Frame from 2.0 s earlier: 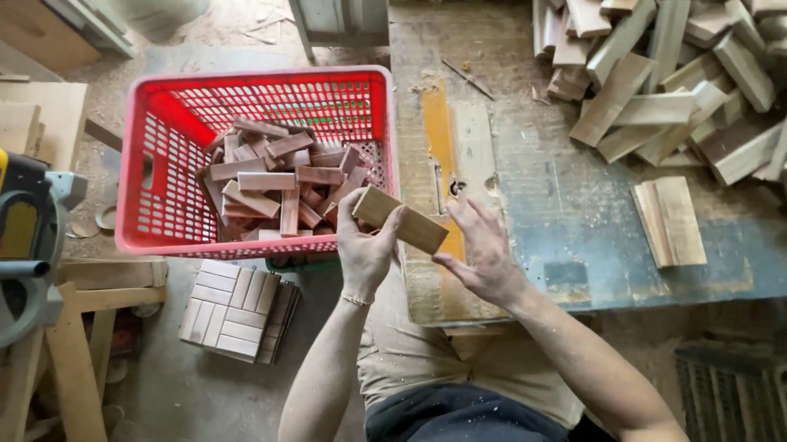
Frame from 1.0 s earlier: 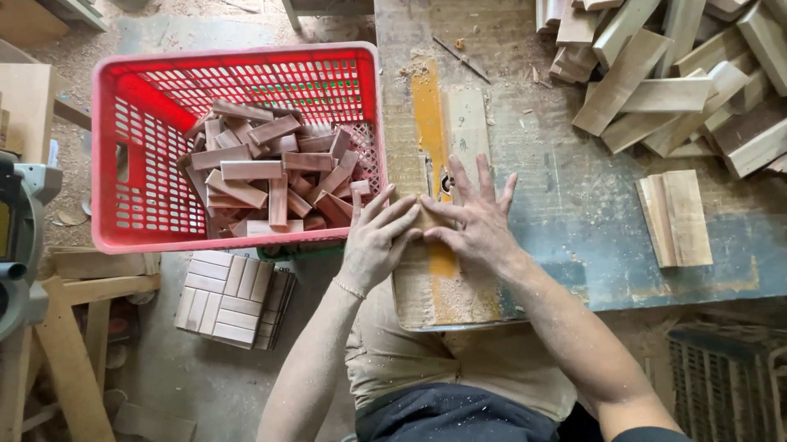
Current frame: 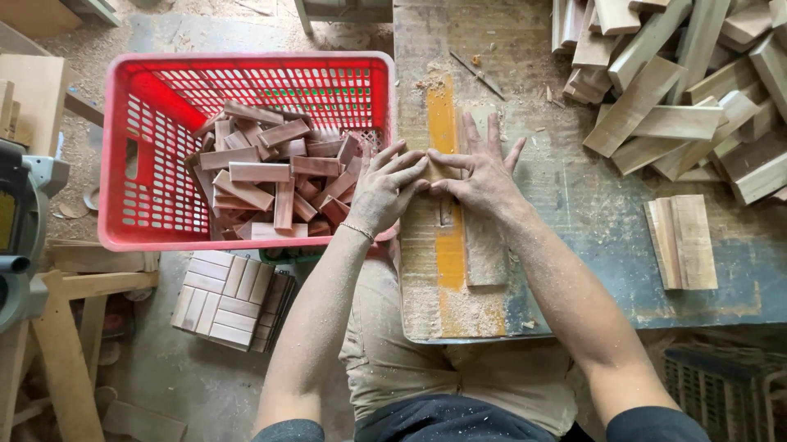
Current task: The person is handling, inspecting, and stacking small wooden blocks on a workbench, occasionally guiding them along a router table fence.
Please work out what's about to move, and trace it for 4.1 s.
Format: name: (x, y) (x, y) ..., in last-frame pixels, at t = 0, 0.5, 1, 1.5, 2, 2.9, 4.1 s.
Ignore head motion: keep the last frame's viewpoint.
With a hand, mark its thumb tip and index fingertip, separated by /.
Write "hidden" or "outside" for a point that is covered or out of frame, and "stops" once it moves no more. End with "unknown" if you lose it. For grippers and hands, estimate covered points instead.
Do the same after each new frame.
small wooden block: (427, 171) (429, 123) (424, 202) (276, 213) stops
small wooden block: (694, 241) (694, 241) (694, 241) (703, 231) (426, 249) (438, 231) (428, 129)
left hand: (427, 183)/(425, 162) (425, 133)/(425, 116) (421, 225)/(430, 219) (324, 230)/(301, 208) (421, 272)/(415, 233) (435, 246)/(430, 212) (429, 145)/(423, 112)
right hand: (430, 187)/(430, 155) (433, 137)/(429, 103) (490, 175)/(479, 162) (684, 252)/(709, 227) (429, 273)/(431, 232) (440, 247)/(443, 211) (435, 144)/(436, 113)

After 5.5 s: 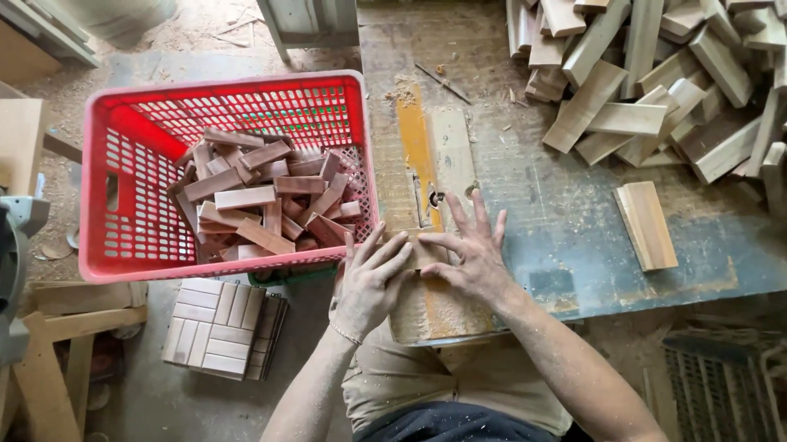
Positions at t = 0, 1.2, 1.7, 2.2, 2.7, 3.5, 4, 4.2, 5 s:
small wooden block: (416, 252) (401, 152) (385, 166) (215, 192) (205, 191) stops
small wooden block: (649, 225) (649, 225) (649, 225) (641, 206) (522, 244) (411, 251) (405, 192) (405, 180) (408, 157)
left hand: (412, 271)/(412, 247) (400, 169)/(397, 142) (373, 181)/(378, 180) (265, 216)/(233, 196) (475, 271)/(494, 234) (412, 274)/(405, 236) (404, 216)/(398, 179) (404, 202)/(398, 166) (400, 177)/(385, 158)
right hand: (419, 273)/(421, 236) (406, 164)/(404, 135) (410, 160)/(401, 138) (611, 205)/(632, 183) (519, 268)/(522, 239) (418, 277)/(416, 237) (412, 212)/(408, 180) (412, 197)/(408, 166) (400, 196)/(420, 128)

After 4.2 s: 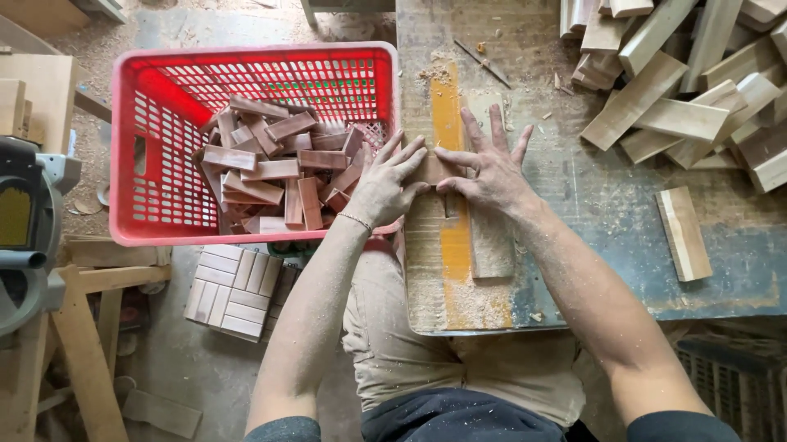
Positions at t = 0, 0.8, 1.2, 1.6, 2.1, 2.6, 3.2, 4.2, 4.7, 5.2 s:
small wooden block: (433, 168) (439, 143) (420, 242) (425, 254) (434, 194) (432, 143) (437, 118) (273, 190) (281, 192) (281, 192)
small wooden block: (684, 233) (684, 233) (684, 233) (684, 233) (684, 233) (684, 233) (684, 233) (665, 228) (495, 210) (426, 252)
left hand: (429, 190)/(426, 152) (428, 165)/(414, 144) (437, 247)/(406, 223) (430, 276)/(416, 241) (431, 207)/(427, 184) (428, 156)/(426, 132) (425, 99)/(422, 131) (341, 195)/(320, 170) (479, 173)/(468, 144) (410, 285)/(420, 253)
right hand: (438, 187)/(437, 153) (428, 188)/(457, 118) (430, 291)/(435, 235) (443, 283)/(440, 240) (444, 209)/(440, 177) (440, 153)/(440, 127) (470, 111)/(456, 79) (655, 234)/(677, 217) (512, 193)/(484, 194) (437, 280)/(434, 239)

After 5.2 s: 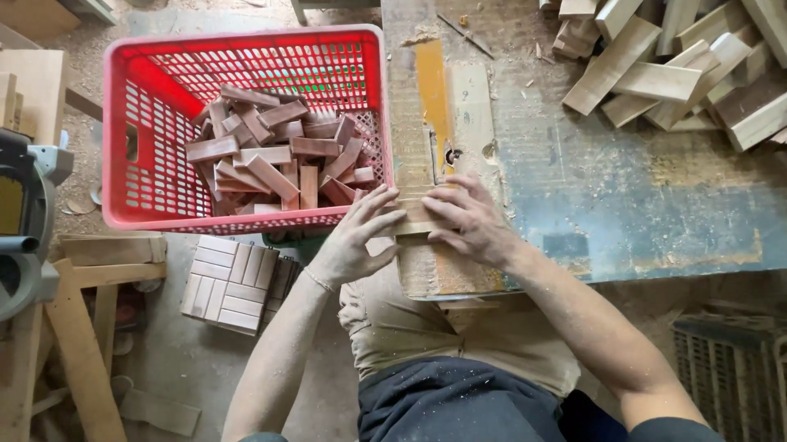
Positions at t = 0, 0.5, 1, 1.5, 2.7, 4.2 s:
small wooden block: (413, 211) (426, 190) (423, 158) (422, 123) (410, 227) (434, 135)
left hand: (399, 248)/(408, 213) (420, 206)/(422, 181) (416, 172)/(418, 147) (415, 138)/(416, 111) (415, 224)/(395, 181) (422, 116)/(435, 121)
right hand: (426, 242)/(421, 201) (434, 205)/(433, 171) (431, 166)/(430, 142) (427, 130)/(429, 104) (434, 241)/(438, 204) (450, 119)/(450, 91)

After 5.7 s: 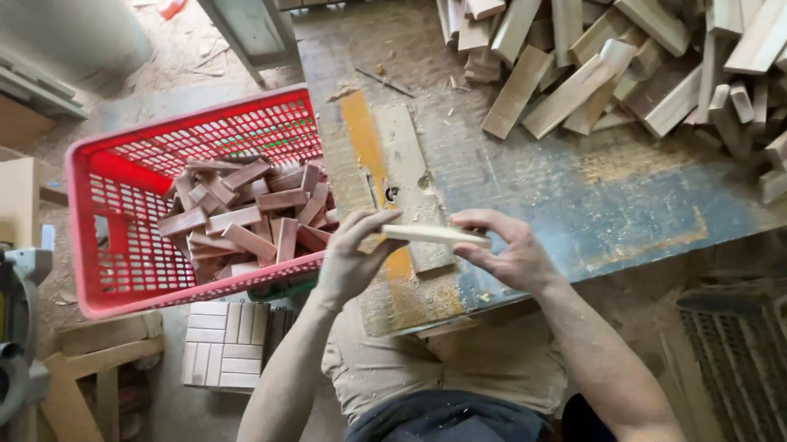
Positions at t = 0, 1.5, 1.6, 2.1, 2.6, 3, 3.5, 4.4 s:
pale wooden block: (430, 233) (366, 191) (362, 183) (367, 198) (334, 279) (359, 266) (369, 213) (350, 129)
left hand: (405, 243)/(399, 210) (359, 210)/(361, 186) (357, 203)/(358, 179) (344, 200)/(356, 184) (335, 269)/(306, 262) (348, 271)/(328, 247) (364, 229)/(357, 205) (344, 143)/(341, 120)
right hand: (451, 252)/(452, 221) (363, 205)/(362, 177) (359, 196)/(359, 168) (390, 204)/(407, 153) (363, 315)/(360, 252) (379, 282)/(376, 246) (367, 223)/(365, 198) (353, 134)/(348, 118)

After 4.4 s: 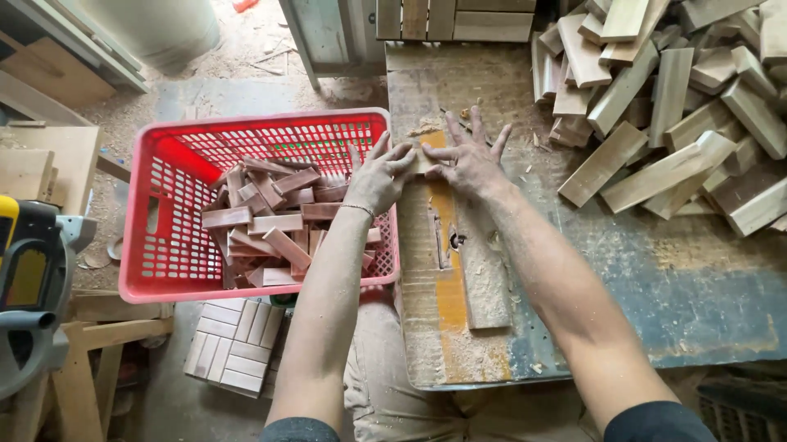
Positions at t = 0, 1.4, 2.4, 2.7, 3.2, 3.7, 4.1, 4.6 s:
pale wooden block: (419, 161) (275, 213) (286, 217) stops
brown wooden block: (601, 163) (604, 162) (465, 305) (419, 312) (431, 266) (426, 202) (427, 141) (412, 287)
left hand: (416, 176)/(417, 153) (294, 219)/(258, 213) (440, 313)/(433, 266) (401, 349)/(406, 305) (430, 283)/(432, 259) (419, 216)/(424, 195) (414, 156)/(422, 129) (405, 280)/(374, 263)
right hand: (428, 169)/(425, 152) (568, 189)/(613, 180) (512, 328)/(488, 305) (446, 325)/(432, 294) (432, 284)/(437, 252) (428, 215)/(429, 185) (445, 163)/(453, 115) (425, 315)/(428, 265)

